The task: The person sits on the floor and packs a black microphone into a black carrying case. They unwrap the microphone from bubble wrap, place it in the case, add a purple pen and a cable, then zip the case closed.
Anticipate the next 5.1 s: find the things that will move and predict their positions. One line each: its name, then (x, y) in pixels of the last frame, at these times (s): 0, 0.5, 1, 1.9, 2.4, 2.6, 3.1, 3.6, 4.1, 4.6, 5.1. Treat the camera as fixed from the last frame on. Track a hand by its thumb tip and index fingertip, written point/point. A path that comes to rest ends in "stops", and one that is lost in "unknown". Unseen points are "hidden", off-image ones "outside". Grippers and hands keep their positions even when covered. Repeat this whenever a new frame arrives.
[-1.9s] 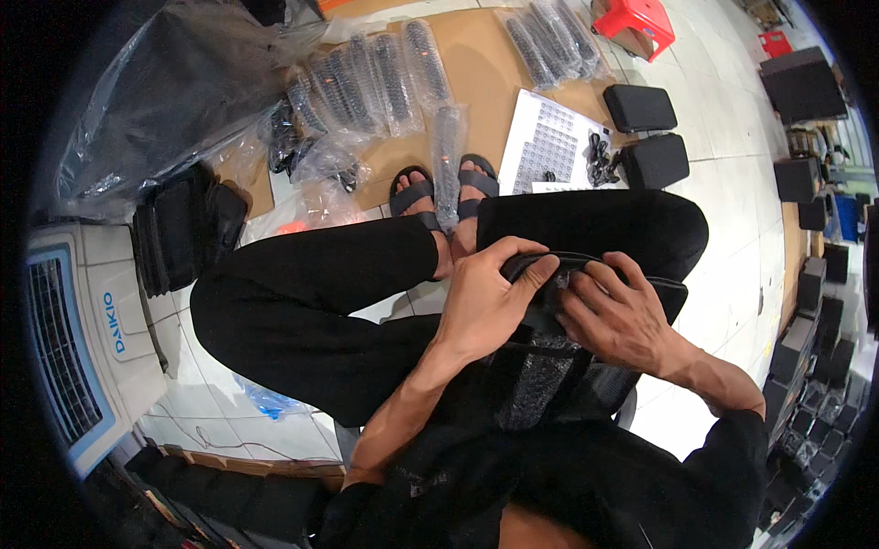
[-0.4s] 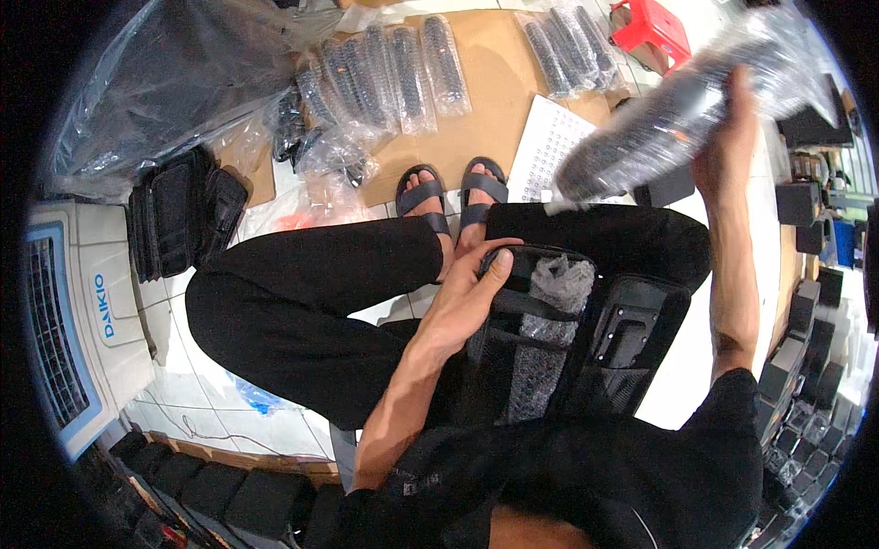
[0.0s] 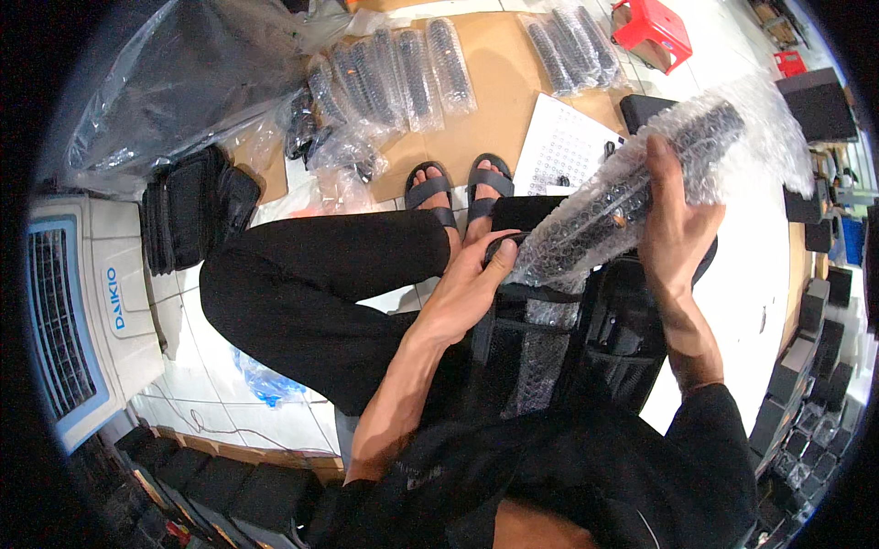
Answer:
bubble-wrapped microphone with orange mark: (639, 192) (591, 221) (610, 222) (607, 214) (603, 214) (580, 225) (576, 246) (543, 324) (530, 338) stops
left hand: (514, 243)/(520, 236) (524, 240)/(524, 232) (528, 245)/(527, 233) (508, 336)/(499, 287) (525, 361)/(512, 339) (522, 363)/(508, 336) (523, 369)/(514, 338) (519, 369)/(514, 335) (507, 260)/(504, 247) (517, 245)/(528, 250) (517, 283)/(510, 255)
right hand: (648, 149)/(649, 148) (602, 169)/(595, 182) (614, 179)/(612, 180) (585, 179)/(581, 188) (573, 180)/(566, 190) (545, 215)/(537, 221) (573, 175)/(574, 167) (527, 303)/(545, 248) (544, 303)/(545, 257) (526, 313)/(530, 268) (584, 277)/(587, 238)

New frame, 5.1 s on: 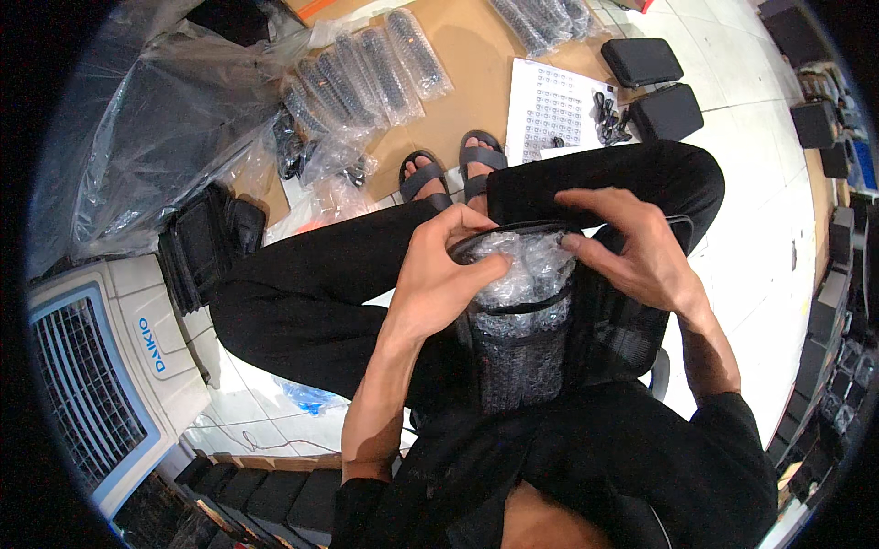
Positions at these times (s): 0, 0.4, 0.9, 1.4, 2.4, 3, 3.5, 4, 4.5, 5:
bubble-wrapped microphone with orange mark: (508, 318) (508, 319) (504, 315) (506, 310) (502, 314) (496, 317) (505, 310) (504, 314) (526, 311) (526, 311)
bubble-wrapped microphone: (547, 316) (546, 316) (544, 312) (546, 307) (540, 310) (523, 313) (543, 307) (543, 310) (564, 306) (564, 306)
left hand: (503, 261)/(493, 233) (509, 260)/(498, 234) (506, 259)/(495, 224) (515, 249)/(509, 211) (501, 255)/(495, 225) (496, 253)/(487, 228) (513, 254)/(501, 227) (501, 247)/(497, 232) (504, 229)/(497, 226) (519, 231)/(514, 221)
right hand: (571, 244)/(568, 200) (540, 246)/(562, 219) (527, 274)/(539, 217) (522, 242)/(551, 216) (527, 260)/(531, 212) (613, 328)/(635, 321) (561, 238)/(565, 211) (543, 248)/(575, 225) (629, 186)/(632, 182) (673, 89)/(671, 97)

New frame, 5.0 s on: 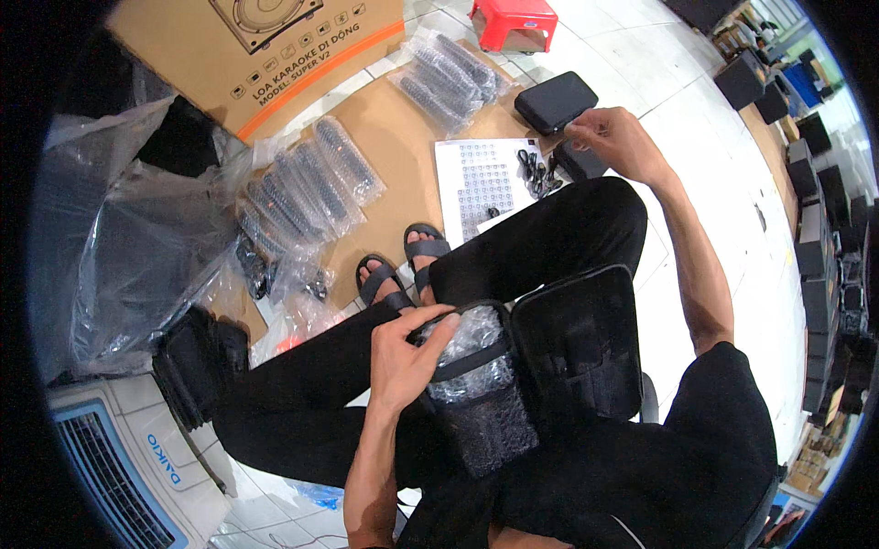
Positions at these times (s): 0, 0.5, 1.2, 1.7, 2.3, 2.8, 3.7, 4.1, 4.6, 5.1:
black zippered carrying case: (525, 368) (539, 373) (594, 311) (591, 316) (569, 341) (554, 341) (576, 337) (560, 343) stops
pair of purple batteries: hidden hidden hidden hidden hidden hidden (625, 320) (646, 336) (624, 349) (656, 336)
left hand: (449, 324)/(445, 314) (517, 272)/(499, 259) (236, 437)/(247, 434) (312, 389)/(311, 389) (316, 399)/(319, 398) (288, 435)/(285, 429) (630, 353)/(623, 292) (618, 378)/(622, 359) (613, 377)/(618, 367) (611, 376)/(618, 362)
right hand: (566, 131)/(569, 138) (587, 183)/(573, 175) (563, 237)/(562, 206) (568, 250)/(572, 211) (552, 272)/(555, 237) (532, 302)/(535, 248) (630, 343)/(625, 268) (646, 334)/(650, 316) (626, 346)/(640, 335) (640, 338)/(656, 328)

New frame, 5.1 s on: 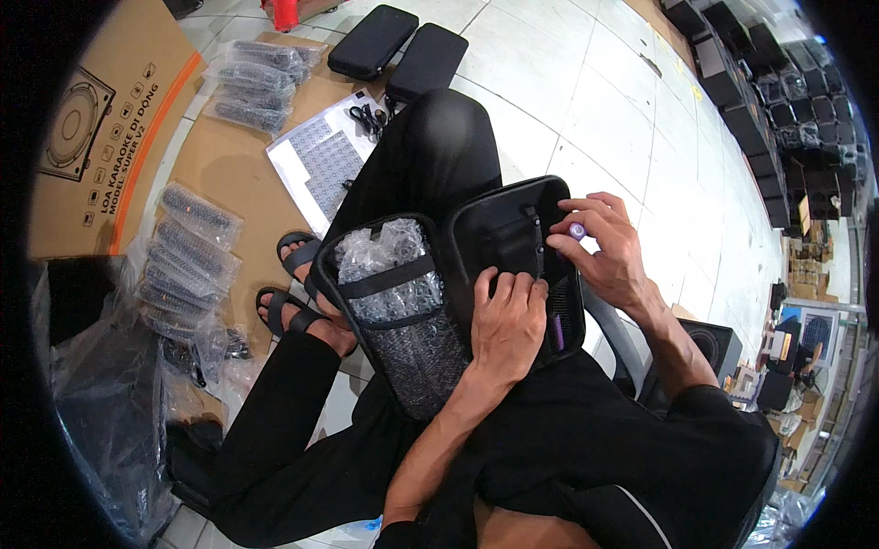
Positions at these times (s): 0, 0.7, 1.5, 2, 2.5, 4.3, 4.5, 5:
black zippered carrying case: (456, 291) (448, 292) (449, 289) (460, 293) (452, 297) (498, 199) (481, 199) (491, 192)
pair of purple batteries: (577, 232) (546, 319) stops
small black USB cable: hidden hidden (391, 121) (384, 131) (544, 135) hidden hidden hidden
left hand: (537, 301)/(539, 282) (537, 301)/(536, 284) (391, 357)/(381, 357) (397, 347)/(372, 338) (387, 348)/(358, 334) (293, 482)/(294, 477) (302, 462)/(303, 458) (349, 488)/(350, 484)
right hand: (549, 249)/(564, 230) (545, 277)/(566, 270) (408, 130)/(408, 122) (382, 118)/(375, 112) (564, 115)/(547, 97) (405, 94)/(418, 78) (397, 104)/(420, 85) (409, 84)/(423, 73)

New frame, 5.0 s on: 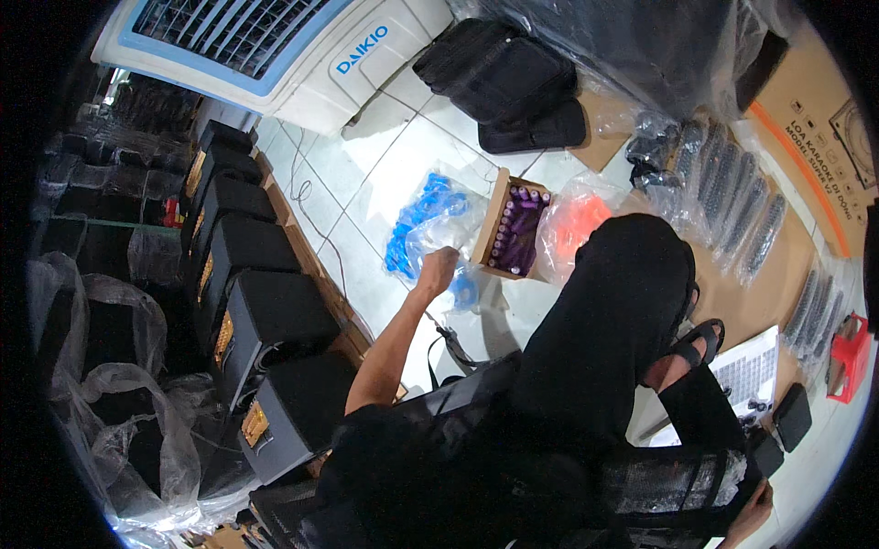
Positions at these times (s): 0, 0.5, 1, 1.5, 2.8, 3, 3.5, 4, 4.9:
black zippered carrying case: (673, 502) (665, 505) (665, 512) (661, 526) (674, 510) (674, 510) (670, 513) (674, 524) (682, 495)
blue microphone ring: hidden (455, 263) (434, 236) hidden (781, 327) (795, 416) outside (698, 524) (692, 532)
orange microphone ring: hidden hidden hidden (611, 270) (808, 324) (820, 425) outside outside (686, 546)
left hand: (454, 256)/(455, 256) (457, 264)/(450, 260) (441, 238)/(432, 221) (603, 270)/(599, 263) (823, 329)/(810, 316) (821, 429)/(819, 413) outside/(702, 548) (685, 535)/(696, 544) (642, 238)/(639, 225)
right hand: (765, 480)/(764, 483) (762, 485)/(762, 486) (762, 487)/(762, 488) (758, 489)/(759, 490) (789, 429)/(794, 407) (812, 450)/(796, 445) outside/(656, 548) outside outside/(728, 546)

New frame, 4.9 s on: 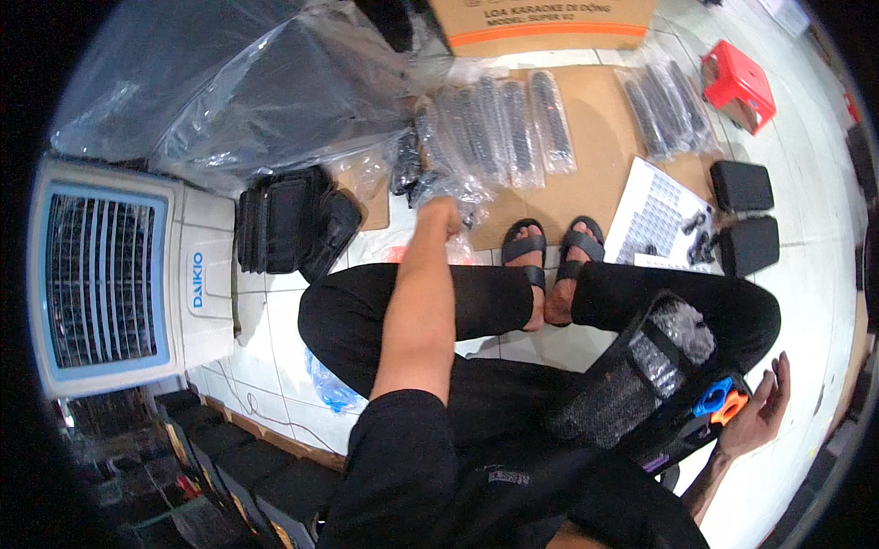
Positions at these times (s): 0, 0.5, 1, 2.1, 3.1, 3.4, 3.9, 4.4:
coiled black power cord: hidden (465, 208) (455, 193) (449, 188) (615, 135) (634, 124) (741, 178) (752, 386)
clear plastic bag: (453, 196) (450, 200) (442, 188) (446, 191) (586, 142) (598, 133) (473, 145) hidden
left hand: (457, 233)/(450, 225) (466, 208)/(440, 204) (420, 186)/(413, 190) (467, 200)/(452, 207) (585, 159)/(588, 133) (590, 158)/(573, 130) (470, 165)/(462, 154) (626, 142)/(614, 126)
right hand: (770, 378)/(782, 360) (769, 373)/(781, 356) (769, 367)/(778, 352) (761, 367)/(771, 348) (632, 103)/(641, 103) (682, 109)/(678, 107) (801, 121)/(769, 125) (775, 357)/(771, 351)

